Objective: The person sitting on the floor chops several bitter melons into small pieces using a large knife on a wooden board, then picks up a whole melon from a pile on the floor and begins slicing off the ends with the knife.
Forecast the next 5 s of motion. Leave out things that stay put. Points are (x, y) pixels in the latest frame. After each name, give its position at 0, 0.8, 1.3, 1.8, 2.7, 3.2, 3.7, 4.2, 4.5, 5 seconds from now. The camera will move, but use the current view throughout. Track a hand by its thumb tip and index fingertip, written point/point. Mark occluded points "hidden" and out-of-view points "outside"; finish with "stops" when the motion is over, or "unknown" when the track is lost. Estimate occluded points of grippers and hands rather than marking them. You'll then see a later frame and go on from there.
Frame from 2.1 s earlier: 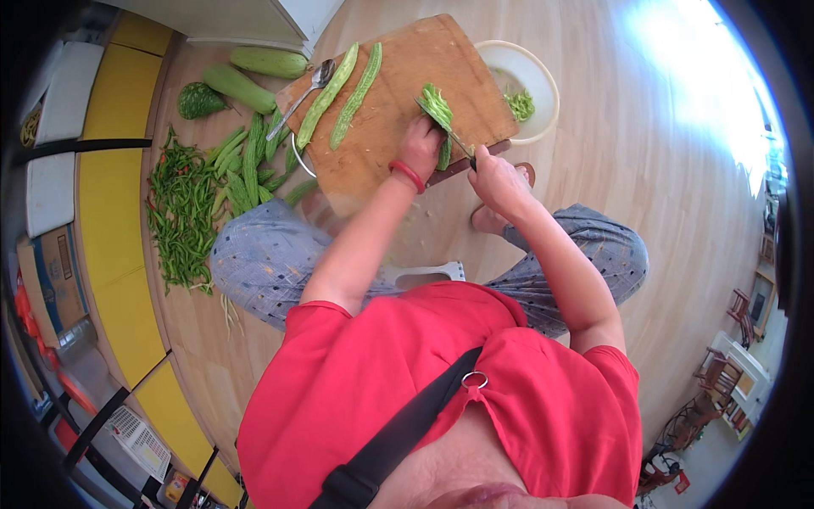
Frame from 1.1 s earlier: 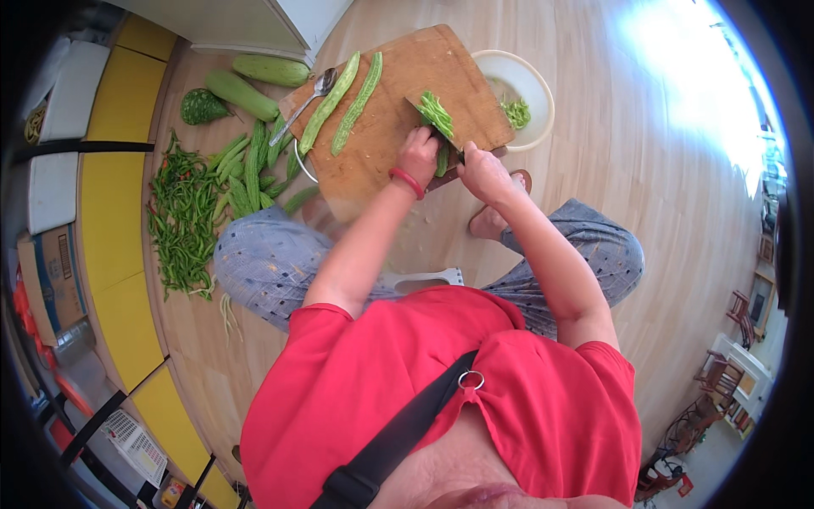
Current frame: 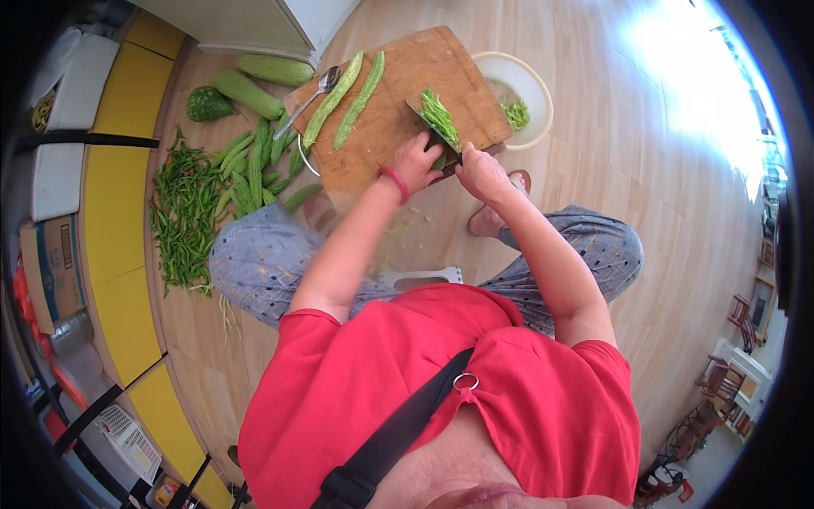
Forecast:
cleaver with black handle: (438, 130) (448, 139) (442, 137) (438, 134) (439, 141) (443, 149) (432, 143) stops
left hand: (441, 170)/(444, 148) (444, 166)/(444, 143) (443, 165)/(444, 145) (441, 166)/(443, 149) (441, 164)/(442, 153) (440, 161)/(437, 159) (440, 164)/(440, 158) (434, 161)/(434, 163) stops
right hand: (461, 167)/(470, 160) (477, 179)/(486, 172) (469, 175)/(478, 169) (463, 170)/(472, 165) (466, 178)/(474, 172) (467, 186)/(475, 180) (459, 182)/(467, 174) stops

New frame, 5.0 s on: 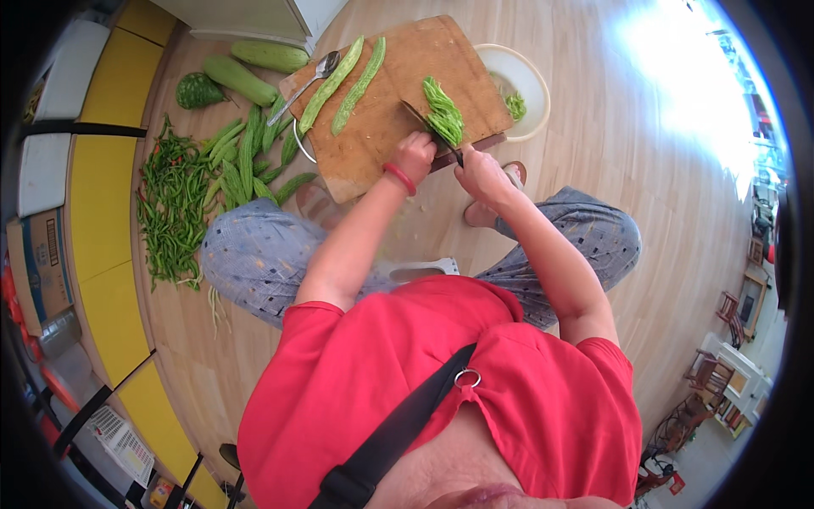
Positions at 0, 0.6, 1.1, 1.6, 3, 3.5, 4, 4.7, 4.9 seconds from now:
cleaver with black handle: (434, 131) (436, 133) (430, 126) (431, 127) (423, 153) (465, 98) (514, 86) (483, 81) (488, 88)
first heap of bitter melon slices: (443, 112) (443, 112) (443, 112) (443, 112) (443, 112) (478, 86) (506, 89) (517, 97) (517, 97)
long pale bitter melon half: (331, 84) (331, 84) (331, 84) (331, 84) (331, 84) (331, 84) (331, 84) (348, 78) (351, 94)
left hand: (431, 149)/(432, 150) (433, 151)/(434, 151) (435, 152)/(435, 153) (434, 152)/(433, 152) (374, 126)/(373, 122) (394, 148)/(392, 145) (403, 170)/(396, 170) (349, 122)/(330, 100) (357, 134)/(348, 123)
right hand: (463, 167)/(471, 164) (462, 172)/(472, 167) (455, 167)/(464, 162) (455, 164)/(462, 164) (438, 189)/(452, 161) (471, 132)/(491, 123) (510, 107)/(517, 121) (484, 119)/(496, 107) (436, 121)/(440, 113)

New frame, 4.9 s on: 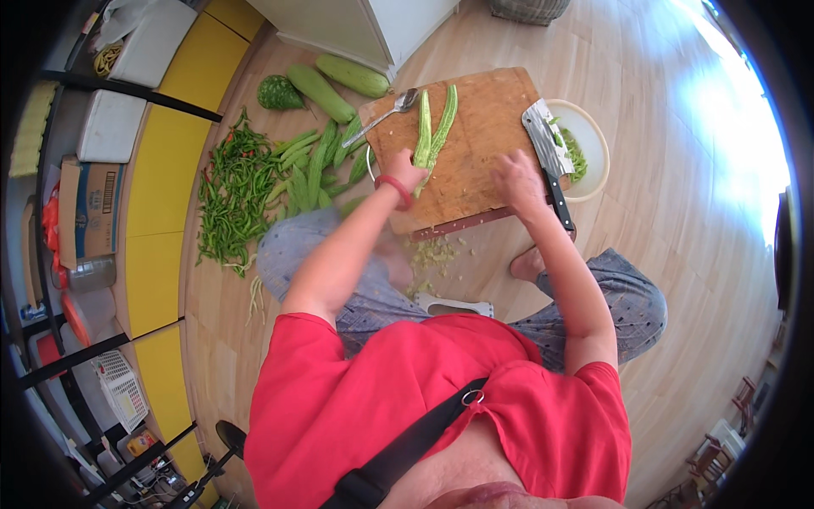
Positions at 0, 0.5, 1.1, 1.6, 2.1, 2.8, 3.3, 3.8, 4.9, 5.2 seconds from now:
cleaver with black handle: (547, 146) (547, 146) (547, 146) (547, 146) (547, 146) (547, 146) (547, 146) (547, 146) (546, 143) (520, 158)
long pale bitter melon half: (424, 132) (420, 153) (449, 163) (482, 170) (497, 167) (504, 168) (485, 166) (484, 168) (493, 170) (509, 182)
long green bitter melon half: (443, 130) (459, 146) (477, 180) (477, 180) (478, 166) (480, 175) (477, 173) (476, 171) (483, 175) (502, 185)
left hand: (423, 171)/(417, 158) (418, 177)/(408, 165) (431, 192)/(430, 165) (438, 162)/(437, 142) (471, 189)/(462, 176) (459, 172)/(478, 157) (476, 169)/(471, 145) (485, 175)/(487, 152) (492, 174)/(492, 153) (505, 183)/(504, 155)
right hand: (498, 172)/(502, 165) (455, 166)/(460, 161) (485, 158)/(481, 139) (491, 208)/(500, 203) (498, 205)/(507, 202) (500, 201)/(502, 195) (485, 202)/(490, 202) (461, 218)/(477, 207) (539, 181)/(550, 166) (520, 191)/(524, 188)

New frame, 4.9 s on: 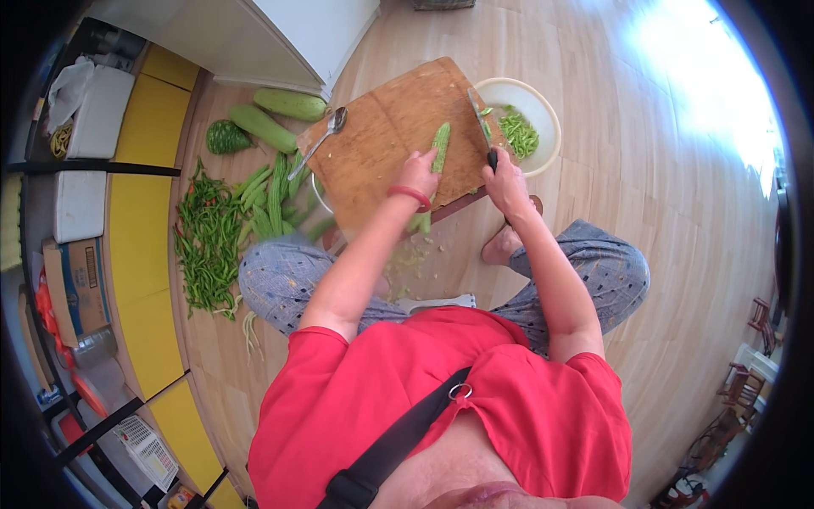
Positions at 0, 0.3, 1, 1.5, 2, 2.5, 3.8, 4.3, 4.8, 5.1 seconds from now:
cleaver with black handle: (483, 127) (459, 150) (448, 150) (448, 147) (445, 144) (447, 156) stops
long pale bitter melon half: (434, 169) (454, 177) (458, 196) (461, 200) (464, 204) (463, 206) stops
long green bitter melon half: (429, 174) (450, 180) (456, 198) (459, 202) (460, 205) (459, 207) stops
left hand: (438, 171)/(435, 150) (453, 176)/(446, 149) (459, 174)/(452, 148) (460, 179)/(453, 151) (460, 181)/(454, 151) (459, 180)/(455, 154) (461, 180)/(456, 164) (461, 181)/(459, 167) stops
right hand: (486, 167)/(495, 149) (468, 182)/(474, 177) (471, 190)/(477, 188) (471, 186)/(476, 183) (469, 182)/(475, 180) (476, 194)/(480, 191) (476, 201)/(485, 195) (476, 193)/(480, 188) stops

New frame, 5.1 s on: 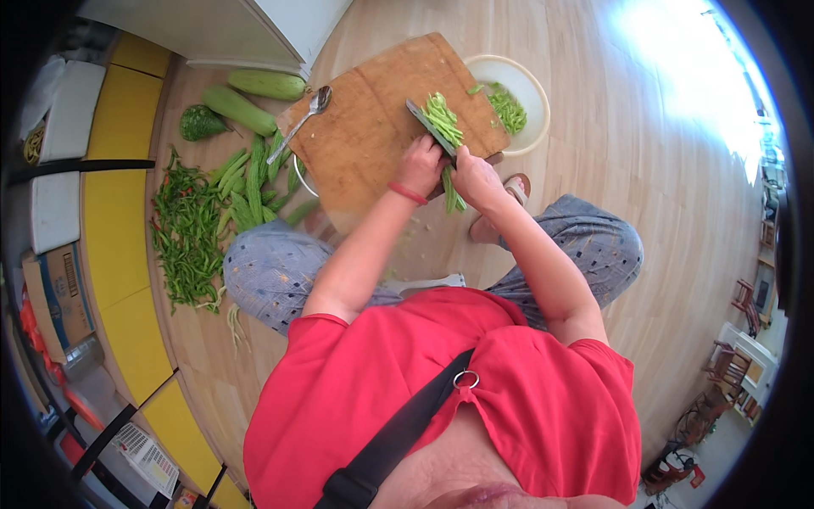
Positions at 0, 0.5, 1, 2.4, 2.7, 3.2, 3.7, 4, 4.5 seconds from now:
cleaver with black handle: (434, 132) (436, 135) (438, 148) (449, 125) (449, 126) (447, 137) (440, 130) stops
long pale bitter melon half: (453, 186) (453, 187) (451, 186) (454, 166) (446, 161) (448, 167) stops
long green bitter melon half: (449, 187) (448, 188) (445, 187) (449, 169) (441, 164) (442, 169) stops
left hand: (445, 161)/(444, 147) (443, 158)/(445, 148) (443, 159)/(444, 152) (443, 142)/(439, 125) (440, 147)/(439, 127) (442, 152)/(442, 134) (444, 151)/(444, 138) (445, 152)/(445, 140) (443, 154)/(445, 146)

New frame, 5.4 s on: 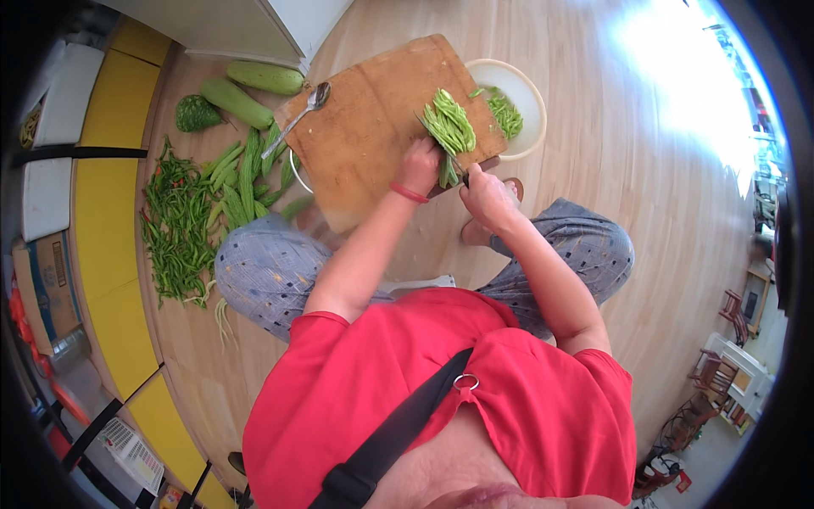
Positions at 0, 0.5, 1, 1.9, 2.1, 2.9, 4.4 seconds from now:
long pale bitter melon half: (450, 172) (449, 172) (453, 172) (454, 170) (454, 171) (455, 173) (447, 155)
long green bitter melon half: (445, 173) (447, 173) (449, 173) (449, 171) (450, 172) (451, 175) (445, 156)

